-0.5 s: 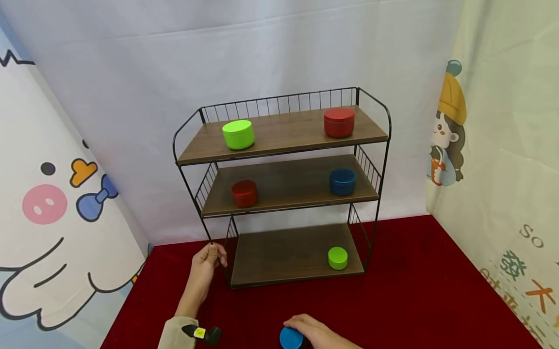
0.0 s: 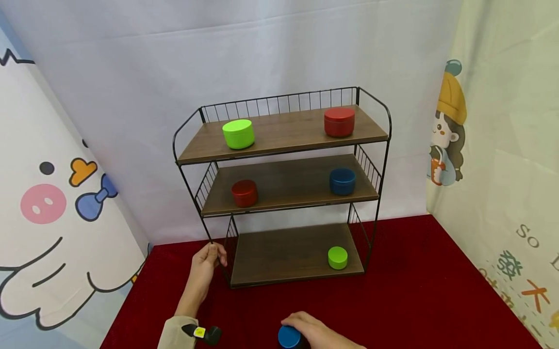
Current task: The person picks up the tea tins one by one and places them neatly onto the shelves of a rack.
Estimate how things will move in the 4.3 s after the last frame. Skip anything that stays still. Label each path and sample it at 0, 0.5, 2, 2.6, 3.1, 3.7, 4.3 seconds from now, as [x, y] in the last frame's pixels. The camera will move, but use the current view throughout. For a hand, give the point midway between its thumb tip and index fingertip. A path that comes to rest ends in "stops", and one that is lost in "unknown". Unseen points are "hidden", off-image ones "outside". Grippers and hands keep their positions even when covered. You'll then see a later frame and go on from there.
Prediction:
small blue tea tin: [291, 338] [290, 338] [279, 307] [272, 298] [267, 288] [265, 280] [262, 273]
right hand: [281, 329] [280, 330] [272, 299] [266, 290] [261, 282] [259, 273] [257, 268]

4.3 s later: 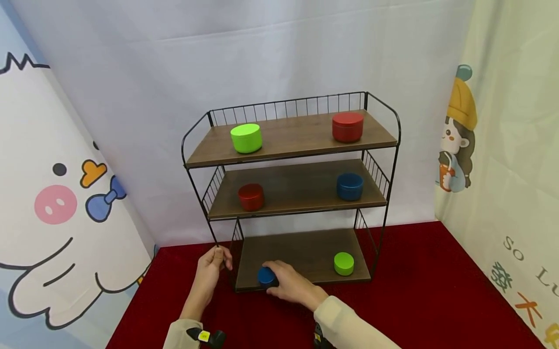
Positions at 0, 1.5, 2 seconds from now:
small blue tea tin: [267, 277] [259, 273] [256, 272]

